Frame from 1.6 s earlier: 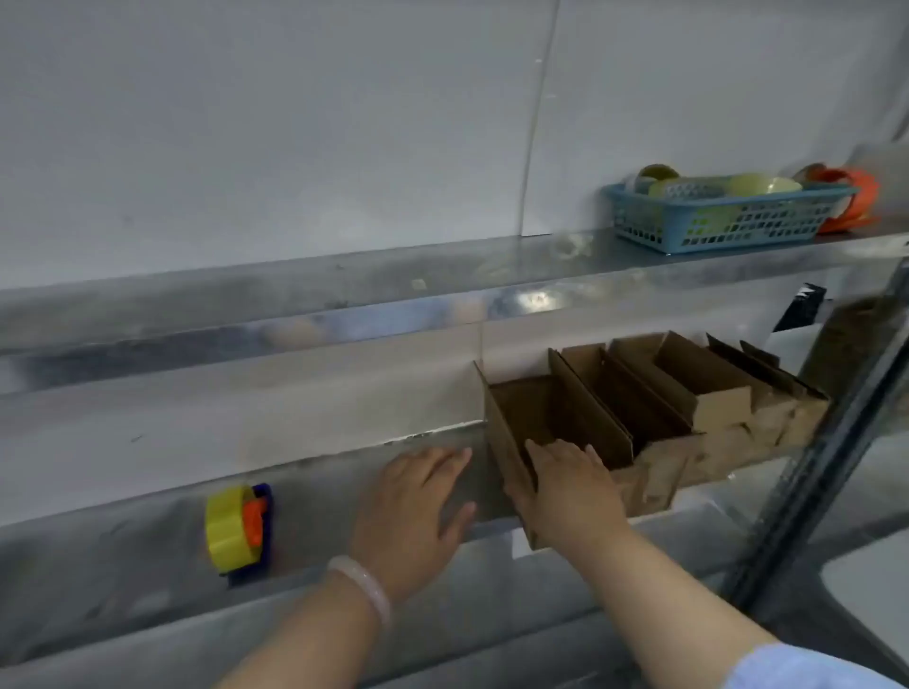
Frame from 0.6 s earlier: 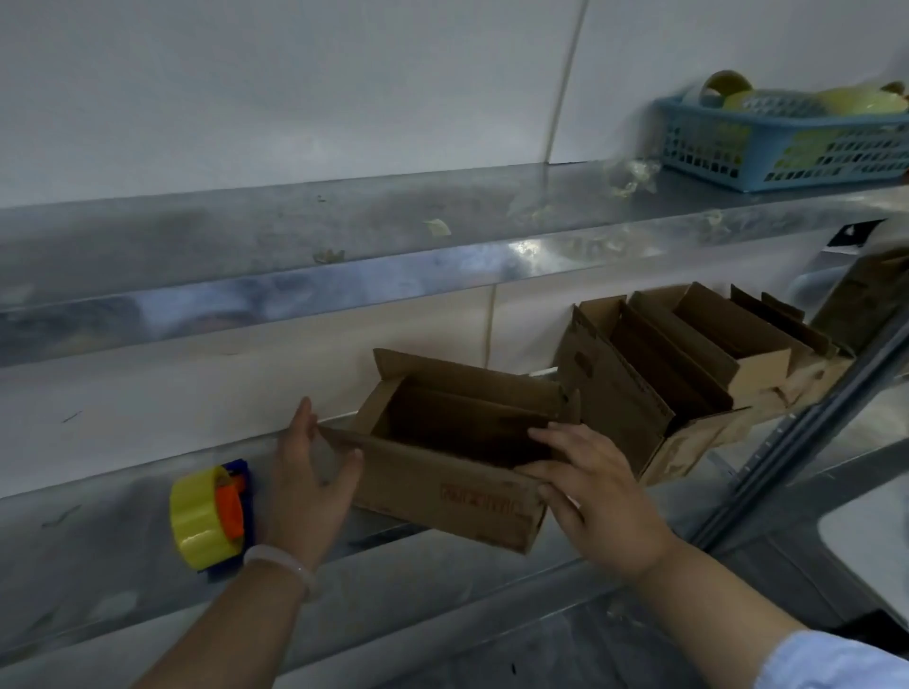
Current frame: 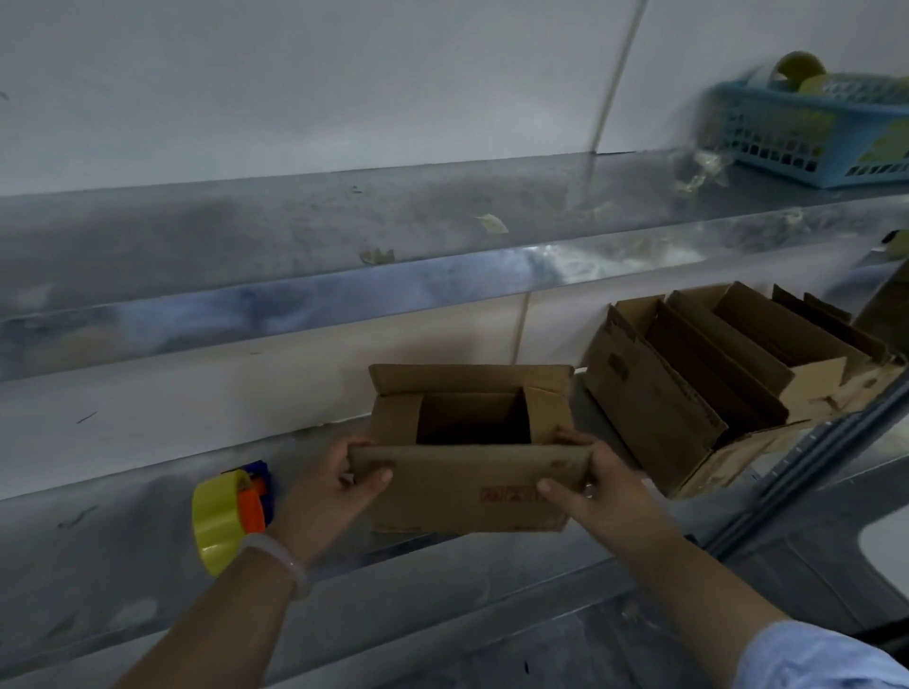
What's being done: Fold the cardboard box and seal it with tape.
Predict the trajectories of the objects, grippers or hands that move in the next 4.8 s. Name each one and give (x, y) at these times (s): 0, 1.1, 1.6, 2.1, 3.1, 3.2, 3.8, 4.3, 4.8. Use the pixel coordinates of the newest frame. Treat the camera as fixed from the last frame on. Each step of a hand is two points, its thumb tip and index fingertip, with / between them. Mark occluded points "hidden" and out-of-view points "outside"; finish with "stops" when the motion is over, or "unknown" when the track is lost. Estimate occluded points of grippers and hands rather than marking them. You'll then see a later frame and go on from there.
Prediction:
brown cardboard box with red print: (470, 455) (473, 447) (446, 448) (451, 444) (476, 465) (476, 465) (476, 465) (457, 455) (465, 454)
blue and orange tape dispenser with yellow tape roll: (233, 514) (233, 514) (233, 514) (233, 514) (364, 434) (392, 424) (452, 396) (495, 388) (468, 391)
left hand: (391, 469)/(381, 444) (402, 453)/(389, 412) (397, 458)/(384, 425) (253, 454)/(224, 438) (300, 455)/(355, 427) (333, 445)/(387, 421) (403, 416)/(444, 407) (399, 445)/(384, 415) (369, 380)/(390, 388)
right hand: (543, 482)/(554, 448) (531, 436)/(522, 400) (489, 420)/(484, 383) (447, 443)/(439, 402) (444, 407)/(425, 386) (445, 395)/(415, 403) (506, 369)/(459, 374) (501, 340)/(482, 329) (467, 366)/(448, 347)

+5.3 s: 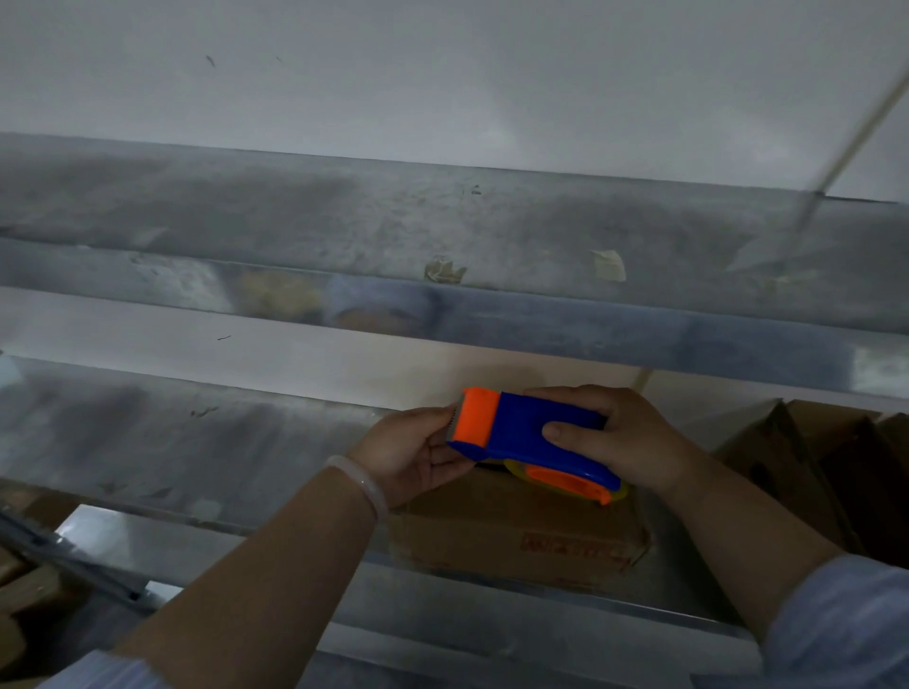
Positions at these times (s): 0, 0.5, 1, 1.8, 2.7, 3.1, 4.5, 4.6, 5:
brown cardboard box with red print: (514, 511) (514, 511) (514, 511) (514, 511) (514, 511) (514, 511) (478, 499) stops
blue and orange tape dispenser with yellow tape roll: (540, 443) (541, 447) (552, 446) (531, 447) (549, 450) (550, 452) (635, 479) stops
left hand: (463, 405)/(475, 417) (471, 432)/(475, 427) (448, 417)/(453, 417) (409, 434)/(412, 435) (393, 445)/(402, 455) (400, 465)/(411, 471) (401, 429)/(377, 395) (404, 427)/(373, 382) (475, 498)/(468, 426)
right hand: (542, 424)/(527, 390) (547, 435)/(529, 395) (558, 436)/(538, 391) (502, 434)/(487, 400) (525, 437)/(509, 401) (519, 431)/(501, 421) (606, 463)/(584, 439) (611, 462)/(584, 437) (617, 467)/(585, 439)

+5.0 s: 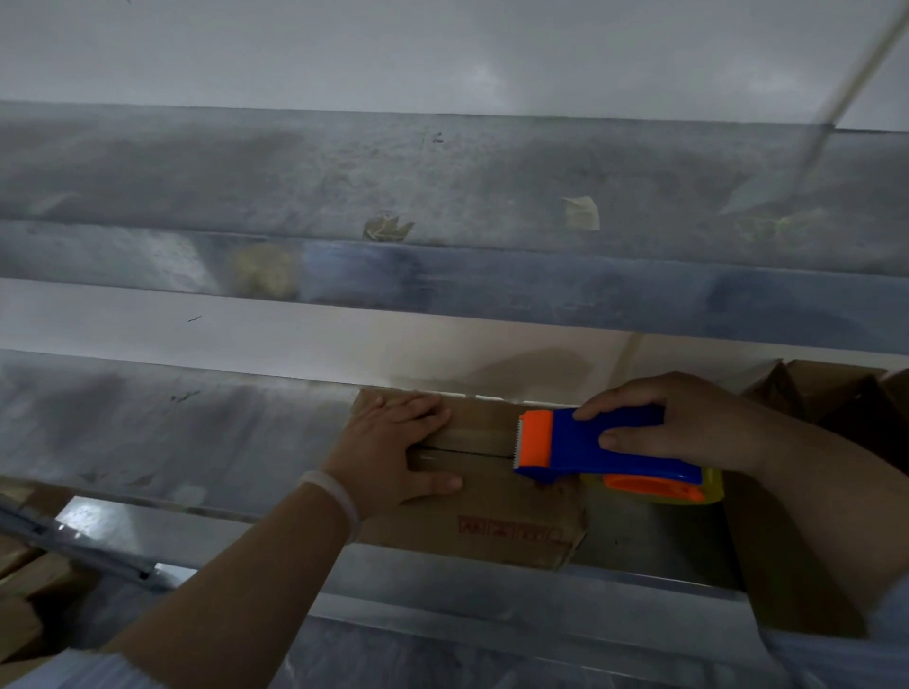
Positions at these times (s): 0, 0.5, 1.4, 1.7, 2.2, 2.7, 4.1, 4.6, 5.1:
brown cardboard box with red print: (462, 476) (462, 477) (456, 475) (455, 475) (381, 462) (381, 458) (386, 451) (378, 458) (384, 461)
blue and orange tape dispenser with yellow tape roll: (618, 452) (619, 460) (620, 458) (696, 476) (600, 476) (635, 479) (631, 470) (613, 492) (613, 492)
left hand: (458, 476)/(451, 401) (448, 477)/(465, 422) (495, 490)/(508, 438) (494, 488)/(506, 436) (443, 465)/(448, 412) (483, 481)/(498, 427) (488, 479)/(498, 424) (486, 482)/(497, 425) (458, 484)/(476, 427)
right hand: (603, 440)/(570, 411) (603, 446)/(572, 416) (602, 444)/(569, 416) (685, 453)/(650, 426) (576, 455)/(564, 433) (629, 459)/(602, 431) (641, 528)/(614, 491) (554, 522)/(557, 470) (489, 464)/(517, 430)

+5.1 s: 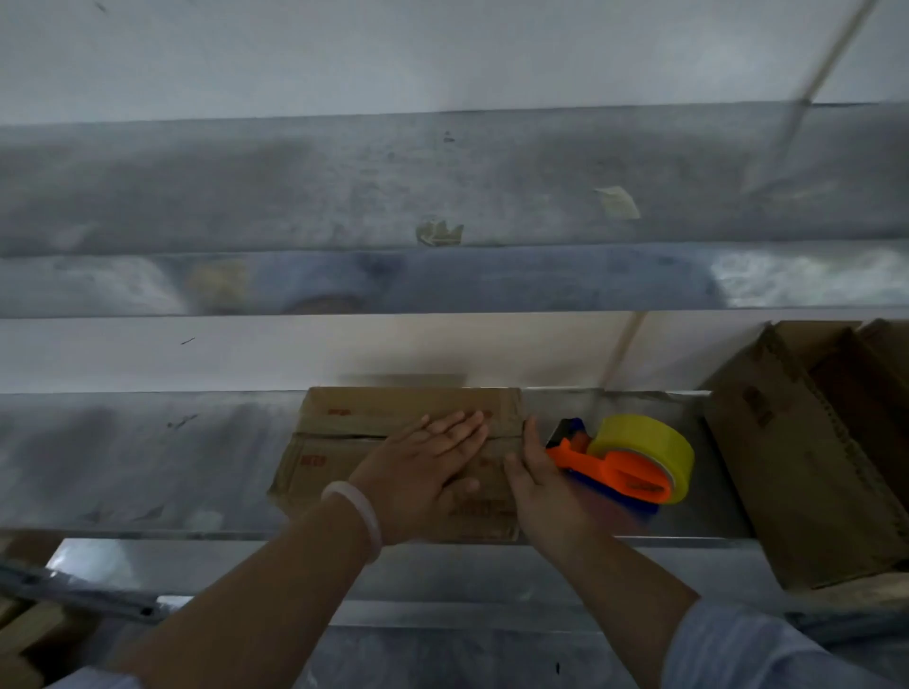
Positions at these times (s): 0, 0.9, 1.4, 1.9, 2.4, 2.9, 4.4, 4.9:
brown cardboard box with red print: (401, 460) (386, 462) (386, 462) (386, 462) (392, 459) (396, 462) (432, 472) (432, 472)
left hand: (478, 473)/(485, 416) (378, 471)/(371, 411) (367, 458)/(378, 444) (320, 448)/(336, 421) (340, 418)/(298, 371) (302, 415)/(300, 393) (589, 497)/(574, 443) (628, 440)/(634, 459)
right hand: (502, 449)/(522, 413) (392, 486)/(400, 432) (391, 490)/(407, 432) (434, 466)/(454, 439) (437, 414)/(481, 364) (481, 413)/(507, 373) (646, 459)/(646, 424) (654, 492)/(652, 443)

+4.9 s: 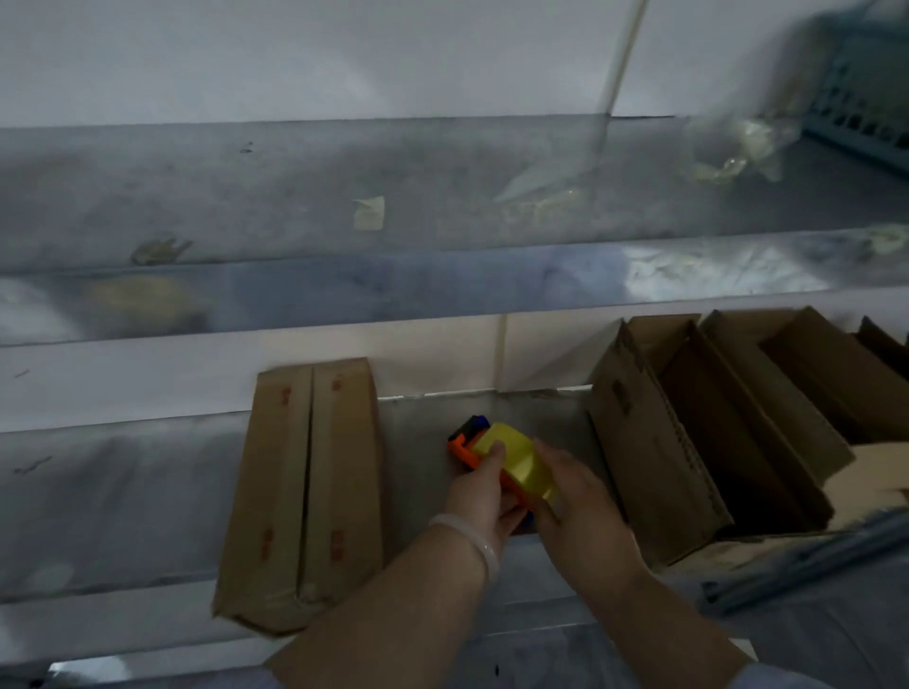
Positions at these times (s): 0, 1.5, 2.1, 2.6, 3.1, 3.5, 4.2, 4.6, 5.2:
brown cardboard box with red print: (305, 493) (305, 493) (305, 493) (305, 493) (315, 485) (315, 481) (315, 474) stops
blue and orange tape dispenser with yellow tape roll: (504, 462) (381, 541) (481, 574) (455, 582) (458, 573) (524, 564) (488, 438) (511, 443) (473, 469)
left hand: (510, 444)/(521, 461) (316, 489)/(332, 482) (171, 574)/(176, 579) (216, 592)/(232, 581) (345, 579)/(357, 538) (345, 566)/(359, 537) stops
right hand: (530, 492)/(529, 445) (408, 544)/(379, 461) (505, 588)/(457, 511) (457, 580)/(422, 543) (461, 572)/(431, 538) (529, 569)/(493, 529) (497, 457)/(479, 399) (504, 491)/(478, 444) (390, 533)/(404, 500)

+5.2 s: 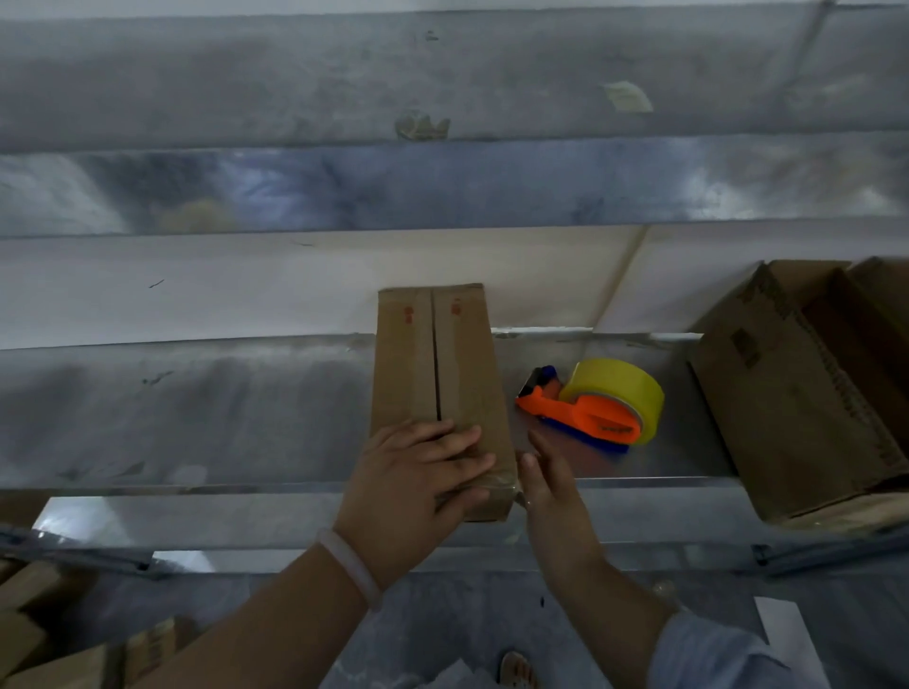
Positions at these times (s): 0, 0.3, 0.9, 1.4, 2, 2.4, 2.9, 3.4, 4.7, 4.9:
brown cardboard box with red print: (440, 399) (438, 398) (434, 402) (434, 402) (436, 405) (437, 413) (439, 409) (442, 404) (414, 462) (395, 448)
left hand: (487, 485)/(491, 457) (485, 484)/(488, 456) (466, 495)/(474, 460) (414, 486)/(425, 424) (385, 470)/(371, 419) (407, 451)/(398, 407) (418, 461)/(385, 398) (406, 486)/(409, 458) (325, 396)/(278, 357) (303, 393)/(283, 374)
right hand: (511, 462)/(519, 434) (538, 447)/(510, 430) (494, 479)/(489, 428) (504, 475)/(486, 433) (499, 467)/(483, 432) (489, 448)/(481, 412) (471, 454)/(507, 383) (500, 486)/(482, 455) (498, 445)/(478, 435) (486, 412)/(501, 374)

